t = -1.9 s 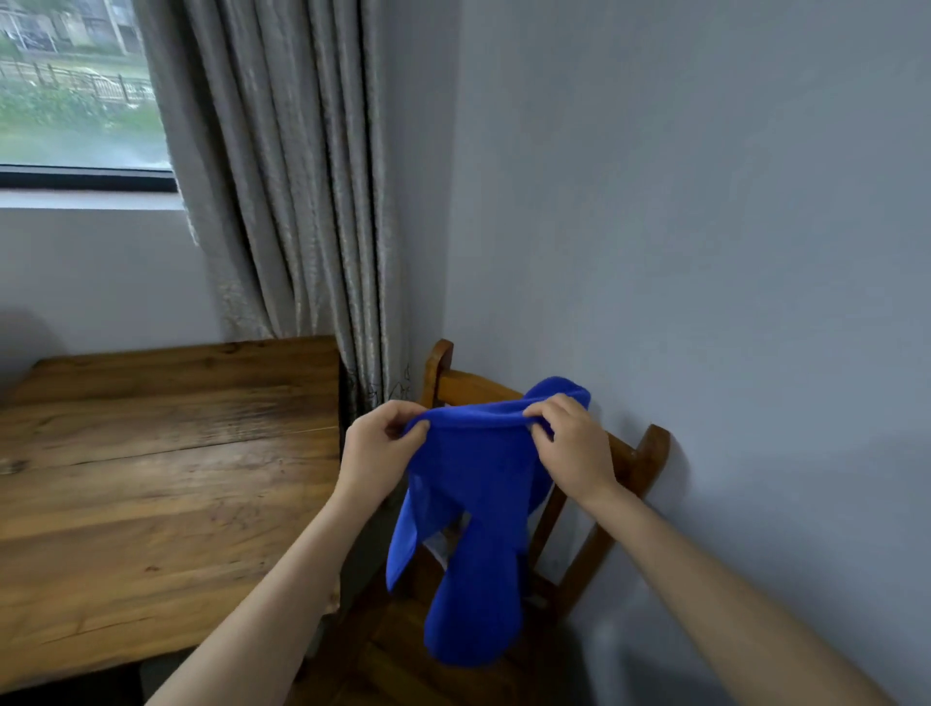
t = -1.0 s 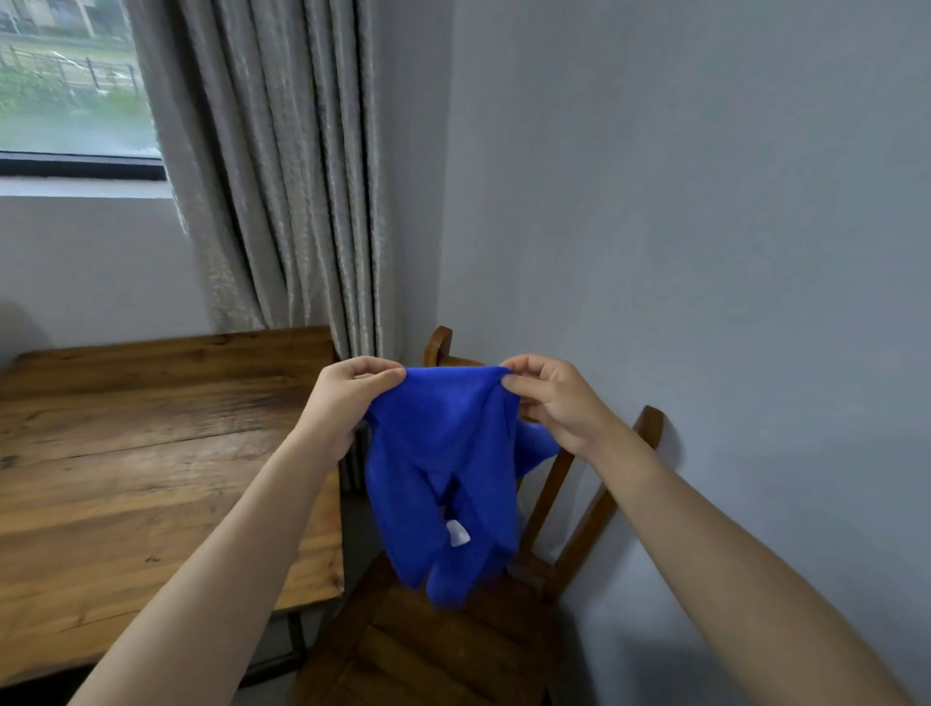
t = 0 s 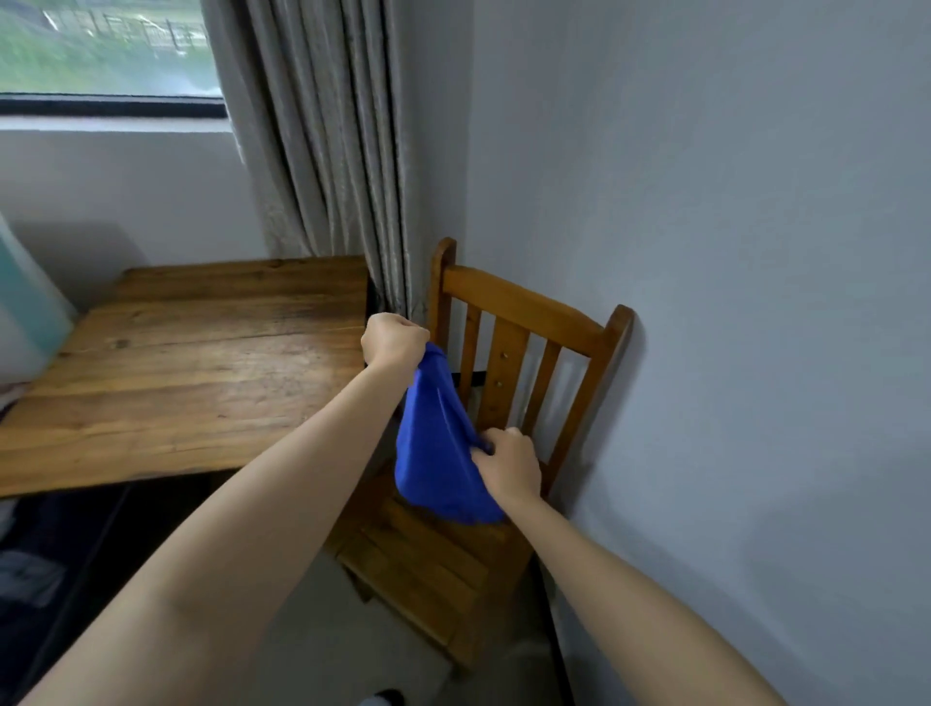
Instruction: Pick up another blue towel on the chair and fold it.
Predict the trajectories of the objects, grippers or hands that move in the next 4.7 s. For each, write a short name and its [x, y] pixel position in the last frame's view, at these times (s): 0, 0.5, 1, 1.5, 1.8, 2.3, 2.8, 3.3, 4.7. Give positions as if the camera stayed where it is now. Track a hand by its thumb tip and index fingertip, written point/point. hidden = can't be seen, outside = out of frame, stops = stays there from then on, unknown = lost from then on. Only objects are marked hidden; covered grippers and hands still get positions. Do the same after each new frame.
blue towel with white tag: [436, 444] [455, 512] [388, 495] [367, 500] [394, 463] [435, 391] [439, 306] [455, 416] [449, 543]
left hand: [419, 330]/[421, 332] [405, 392]/[411, 392] [385, 369]/[392, 370] [403, 367]/[410, 361] [386, 407]/[377, 410] [309, 312]/[311, 310] [283, 150]/[283, 146] [309, 316]/[314, 315] [370, 531]/[374, 527]
right hand: [472, 440]/[475, 443] [460, 379]/[467, 380] [436, 348]/[458, 328] [425, 359]/[418, 360] [462, 298]/[447, 295] [579, 250]/[578, 243] [646, 173]/[637, 166] [599, 333]/[590, 329] [512, 513]/[523, 504]

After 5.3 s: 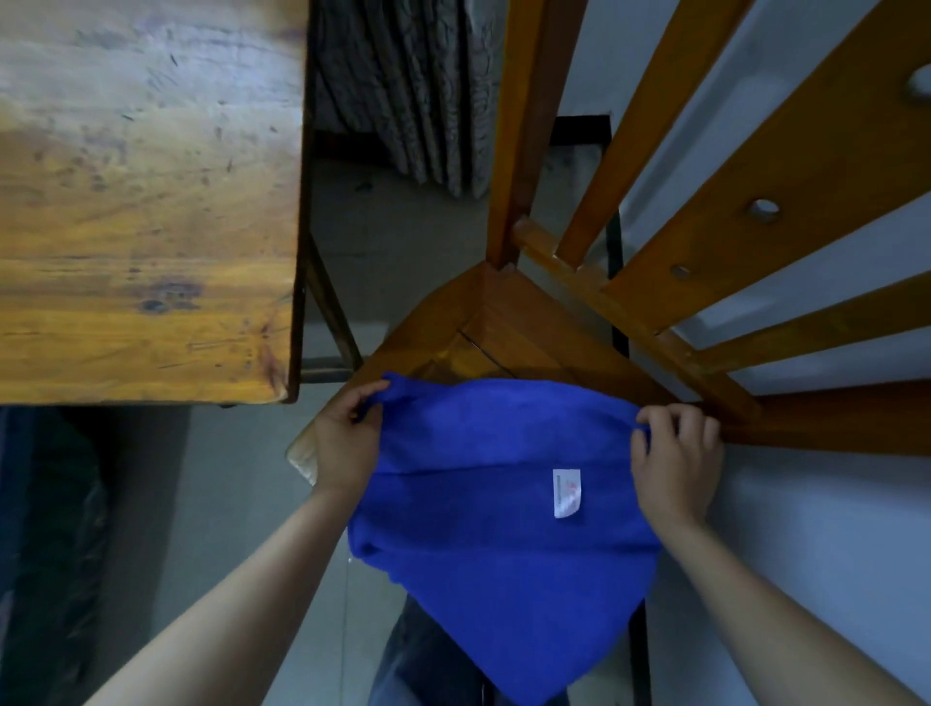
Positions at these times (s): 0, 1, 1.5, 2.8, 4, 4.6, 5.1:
blue towel with white tag: [506, 521] [512, 520] [508, 500] hidden [516, 538] [509, 508] [504, 506]
left hand: [376, 405]/[386, 379] [361, 417]/[356, 419] [378, 369]/[367, 361] unknown
right hand: [643, 447]/[646, 430] [686, 446]/[691, 431] [653, 390]/[660, 374] unknown

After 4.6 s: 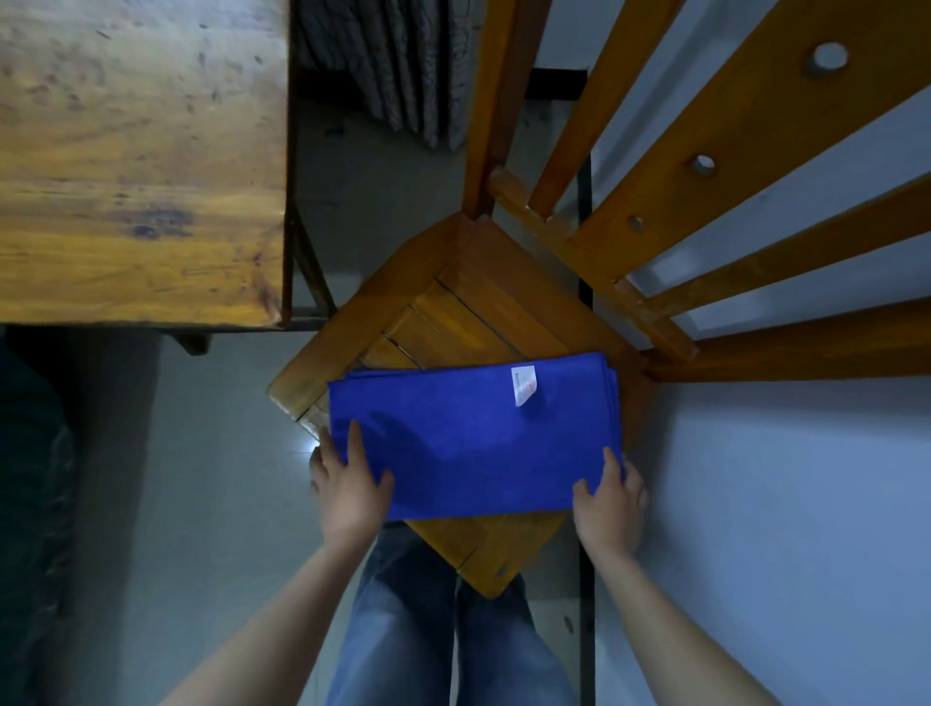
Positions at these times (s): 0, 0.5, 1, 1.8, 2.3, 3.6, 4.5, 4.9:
blue towel with white tag: [477, 440] [473, 438] [483, 435] [486, 442] [505, 434] [445, 430] [497, 462] [565, 483]
left hand: [387, 465]/[348, 417] [352, 422]/[351, 415] [371, 414]/[342, 386] [364, 443]/[340, 407] [396, 436]/[382, 399] [424, 451]/[413, 401] [430, 539]/[466, 496] [459, 530]/[512, 476]
right hand: [581, 475]/[611, 446] [599, 441]/[619, 426] [608, 472]/[622, 464] [607, 449]/[625, 459] [604, 432]/[622, 441] [468, 455]/[480, 415] [537, 540]/[527, 499] [619, 519]/[597, 501]

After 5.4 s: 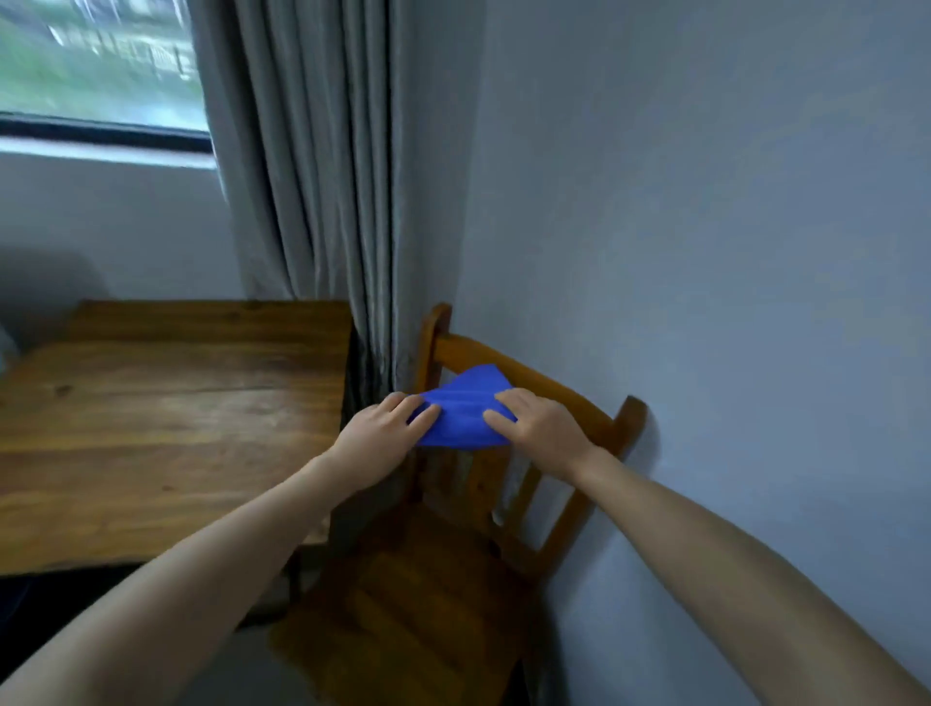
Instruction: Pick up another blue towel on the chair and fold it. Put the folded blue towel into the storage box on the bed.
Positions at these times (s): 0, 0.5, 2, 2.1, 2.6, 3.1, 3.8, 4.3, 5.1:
blue towel with white tag: [465, 409] [266, 268] hidden hidden hidden hidden hidden outside outside
left hand: [393, 460]/[428, 407] [170, 306]/[199, 266] unknown
right hand: [508, 416]/[494, 405] [324, 268]/[299, 253] unknown

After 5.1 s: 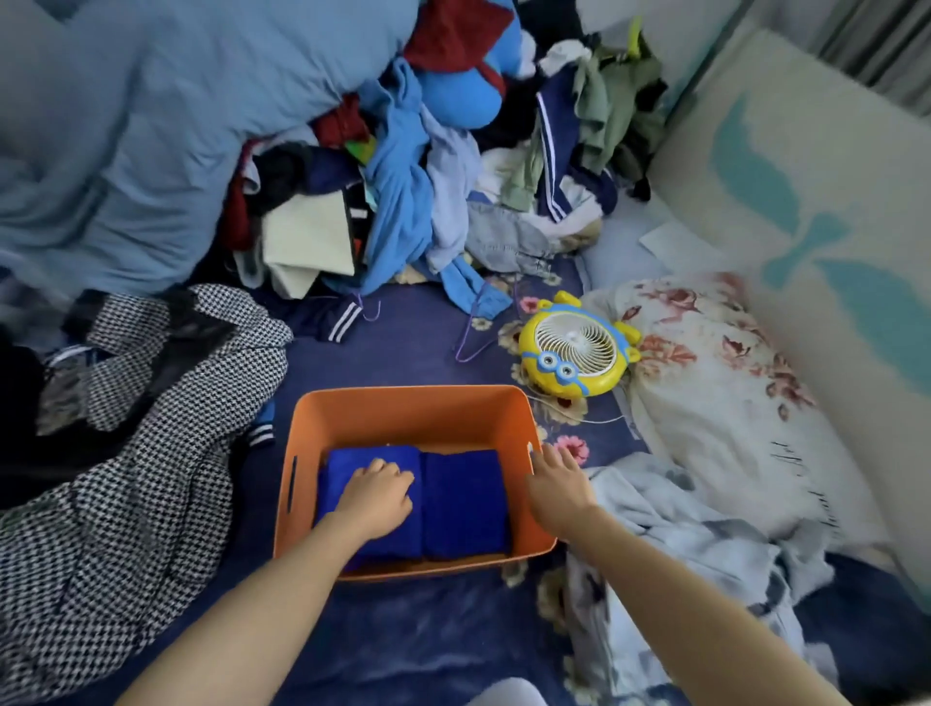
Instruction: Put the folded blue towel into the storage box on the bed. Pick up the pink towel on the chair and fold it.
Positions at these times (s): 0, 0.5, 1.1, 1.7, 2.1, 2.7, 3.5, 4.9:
left hand: [406, 490]/[404, 478] [375, 452]/[383, 421] [191, 682]/[178, 630] unknown
right hand: [541, 504]/[543, 498] [531, 467]/[526, 438] [410, 523]/[369, 497] outside unknown

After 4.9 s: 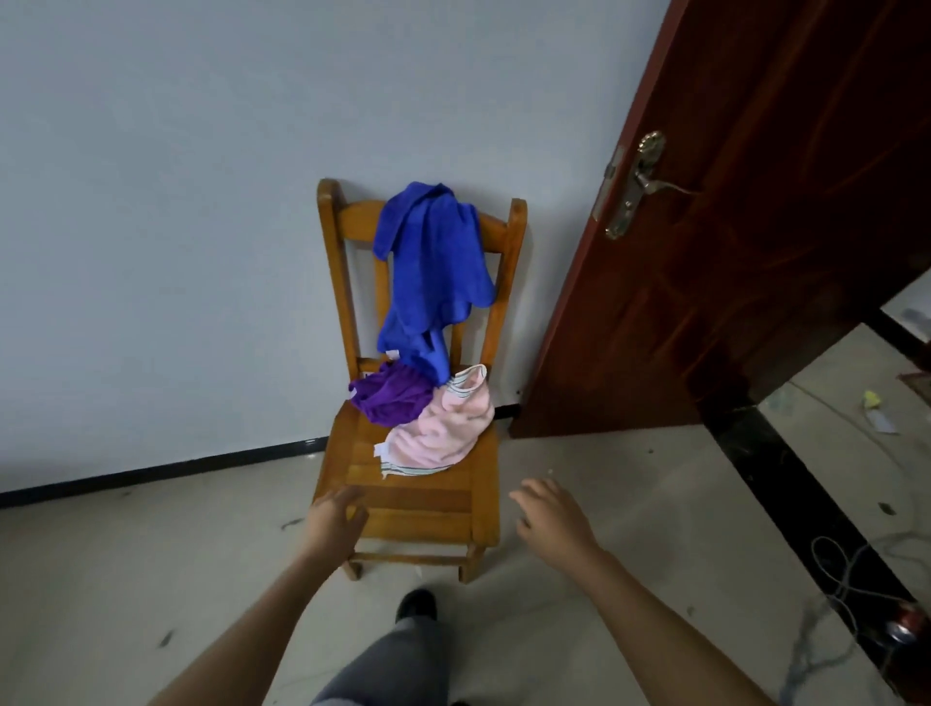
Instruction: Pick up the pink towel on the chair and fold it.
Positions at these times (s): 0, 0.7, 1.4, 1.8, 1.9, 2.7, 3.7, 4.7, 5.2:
pink towel with striped edge: [441, 429] [441, 429] [441, 429] [441, 429] [439, 430] [473, 397] [373, 395] [372, 444] [360, 419]
left hand: [360, 508]/[364, 492] [399, 426]/[395, 420] [419, 437]/[405, 436] [448, 457]/[437, 459] [448, 459]/[438, 461] [457, 356]/[442, 338] [371, 383]/[335, 386] [352, 345]/[335, 349] [332, 445]/[324, 437]
right hand: [519, 505]/[509, 482] [496, 401]/[487, 393] [497, 397]/[478, 397] [486, 392]/[492, 388] [503, 396]/[496, 388] [452, 326]/[445, 339] [373, 228]/[379, 231] [364, 303]/[339, 311] [339, 209]/[342, 216]

